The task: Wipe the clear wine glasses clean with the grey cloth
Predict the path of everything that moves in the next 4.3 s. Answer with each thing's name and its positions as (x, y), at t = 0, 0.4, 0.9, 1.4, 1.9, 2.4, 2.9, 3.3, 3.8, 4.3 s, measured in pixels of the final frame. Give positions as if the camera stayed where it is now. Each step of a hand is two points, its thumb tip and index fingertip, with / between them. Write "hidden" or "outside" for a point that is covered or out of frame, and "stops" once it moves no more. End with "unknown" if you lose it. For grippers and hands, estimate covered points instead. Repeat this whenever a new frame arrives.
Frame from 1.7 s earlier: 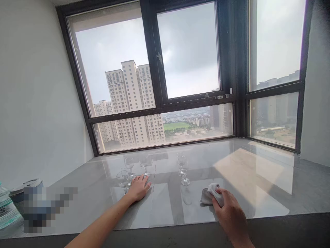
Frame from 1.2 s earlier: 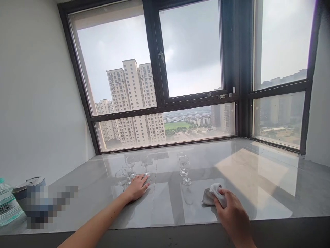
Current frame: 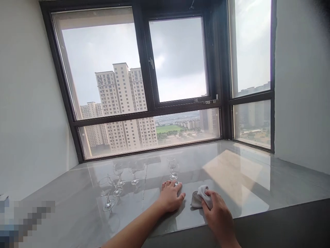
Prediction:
grey cloth: (201, 197) (201, 197) (201, 197) (201, 197) (200, 197) (200, 197) (195, 197) (188, 188) (198, 181) (196, 182)
clear wine glass: (174, 175) (144, 179) (130, 180) stops
clear wine glass: (173, 166) (173, 166) (173, 166) (172, 167) (140, 190) (155, 189) (174, 174) (182, 184) stops
left hand: (186, 195)/(182, 184) (152, 199)/(150, 189) (137, 201)/(135, 191) (181, 184)/(177, 175) (147, 214)/(147, 203) (159, 208)/(163, 206) (171, 188)/(173, 191) (172, 191)/(179, 184) (176, 190)/(178, 190) (174, 187)/(177, 190)
right hand: (203, 197)/(205, 196) (202, 197)/(204, 195) (203, 197)/(205, 195) (203, 197)/(205, 195) (202, 196)/(203, 195) (202, 196)/(203, 194) (198, 197)/(197, 195) (193, 190)/(189, 187) (195, 178)/(199, 180) (193, 182)/(197, 183)

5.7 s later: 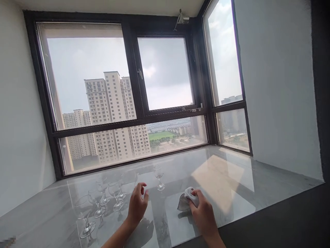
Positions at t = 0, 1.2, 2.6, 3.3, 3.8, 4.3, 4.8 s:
grey cloth: (187, 200) (189, 195) (198, 194) (195, 196) (193, 196) (191, 197) (190, 196)
clear wine glass: (120, 186) (120, 186) (120, 186) (120, 186) (120, 186) (122, 184) (155, 189)
clear wine glass: (115, 195) (181, 184) (167, 179) (160, 185) stops
left hand: (146, 191)/(146, 188) (174, 193)/(175, 182) (170, 185)/(166, 181) (167, 184)/(162, 181) (126, 198)/(124, 188) (125, 185)/(125, 185) (153, 196)/(154, 189)
right hand: (190, 198)/(190, 197) (192, 195)/(193, 195) (200, 190)/(204, 193) (197, 193)/(200, 194) (194, 194)/(198, 195) (196, 193)/(197, 194) (193, 194)/(194, 195)

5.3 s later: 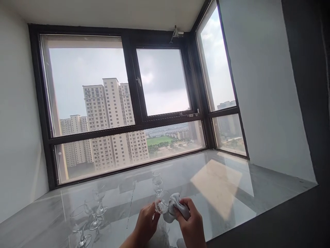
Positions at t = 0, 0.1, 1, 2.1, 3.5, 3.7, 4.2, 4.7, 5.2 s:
grey cloth: (174, 208) (173, 211) (187, 204) (189, 208) (147, 220) (138, 222) (135, 227) (192, 215) (191, 222)
clear wine glass: (80, 225) (80, 225) (80, 225) (80, 225) (133, 220) (134, 221) (137, 232) (141, 204) (143, 188)
left hand: (160, 209)/(163, 202) (158, 208)/(162, 202) (164, 209)/(161, 215) (146, 213)/(145, 217) (134, 226)/(136, 216) (138, 227)/(138, 217) (137, 242)/(142, 224) (139, 217)/(143, 211) (148, 197)/(147, 196)
right hand: (174, 205)/(179, 207) (172, 207)/(177, 209) (189, 203)/(191, 204) (191, 202)/(195, 204) (155, 220)/(151, 221) (147, 225)/(138, 225) (149, 229)/(135, 228) (195, 213)/(196, 210) (193, 217)/(194, 218)

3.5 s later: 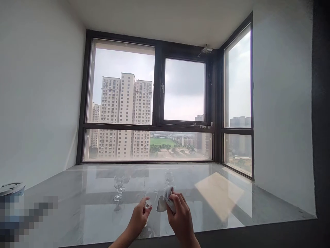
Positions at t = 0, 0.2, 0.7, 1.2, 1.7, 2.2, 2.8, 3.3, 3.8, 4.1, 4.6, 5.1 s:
grey cloth: (166, 200) (160, 200) (158, 203) (197, 208) (196, 212) (198, 210) (196, 209) (172, 214) (184, 208) (180, 212) (188, 208) (189, 207)
clear wine glass: (151, 200) (152, 201) (155, 209) (156, 191) (157, 180) stops
clear wine glass: (119, 187) (119, 187) (119, 187) (119, 187) (119, 187) (119, 187) (119, 188) (168, 211) (169, 221) (164, 210) (158, 193) (162, 191)
left hand: (150, 205)/(150, 199) (153, 206)/(152, 200) (151, 217)/(155, 206) (151, 201)/(154, 198) (158, 189)/(157, 187) (138, 187)/(138, 182) (122, 186)/(119, 185) (162, 222)/(164, 212) (162, 230)/(163, 216) (165, 215)/(163, 208) (159, 193)/(157, 190) (123, 184)/(114, 181)
right hand: (171, 203)/(169, 202) (165, 204)/(161, 202) (167, 207)/(159, 203) (200, 207)/(201, 206) (199, 209)/(199, 211) (202, 209)/(203, 208) (198, 205)/(200, 206) (179, 216)/(177, 212) (183, 205)/(186, 206) (181, 205)/(184, 209) (188, 202)/(190, 205) (192, 202)/(195, 203)

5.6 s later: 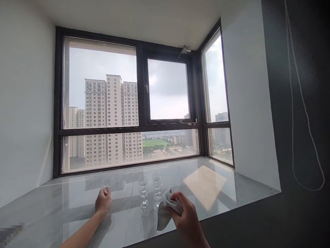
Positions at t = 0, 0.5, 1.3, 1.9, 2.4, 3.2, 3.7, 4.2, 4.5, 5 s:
grey cloth: (168, 208) (159, 212) (165, 212) (175, 214) (175, 215) (180, 208) stops
clear wine glass: (144, 194) (144, 194) (144, 194) (144, 194) (144, 194) (141, 188) (126, 191) (104, 188) (103, 189) (102, 191)
clear wine glass: (106, 190) (151, 218) (142, 215) (144, 202) (144, 199) (143, 197) (124, 198) (102, 194) (101, 195) (97, 198)
left hand: (109, 190)/(108, 189) (148, 227)/(148, 223) (150, 211)/(146, 214) (147, 209)/(148, 201) (148, 207)/(149, 201) (146, 208)/(148, 200) (129, 209)/(131, 202) (106, 202)/(107, 199) (105, 203)/(106, 201) (101, 205)/(101, 207)
right hand: (169, 208)/(171, 204) (166, 217)/(162, 212) (165, 208)/(168, 207) (176, 210)/(178, 209) (177, 211)/(179, 212) (183, 208)/(183, 206) stops

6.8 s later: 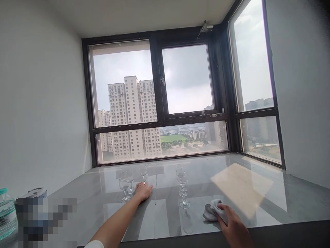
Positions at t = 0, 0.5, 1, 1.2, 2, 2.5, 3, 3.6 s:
clear wine glass: (144, 176) (137, 176) (138, 176) (135, 175) stops
clear wine glass: (184, 195) (184, 195) (184, 195) (184, 195) (184, 193) (183, 192) (158, 183) (149, 178)
left hand: (152, 186)/(148, 184) (149, 184)/(141, 183) (153, 183)/(148, 181) (152, 183)/(146, 183) (189, 215)/(192, 206) (192, 220)/(192, 207) (169, 204)/(166, 194) (158, 187)/(155, 183)

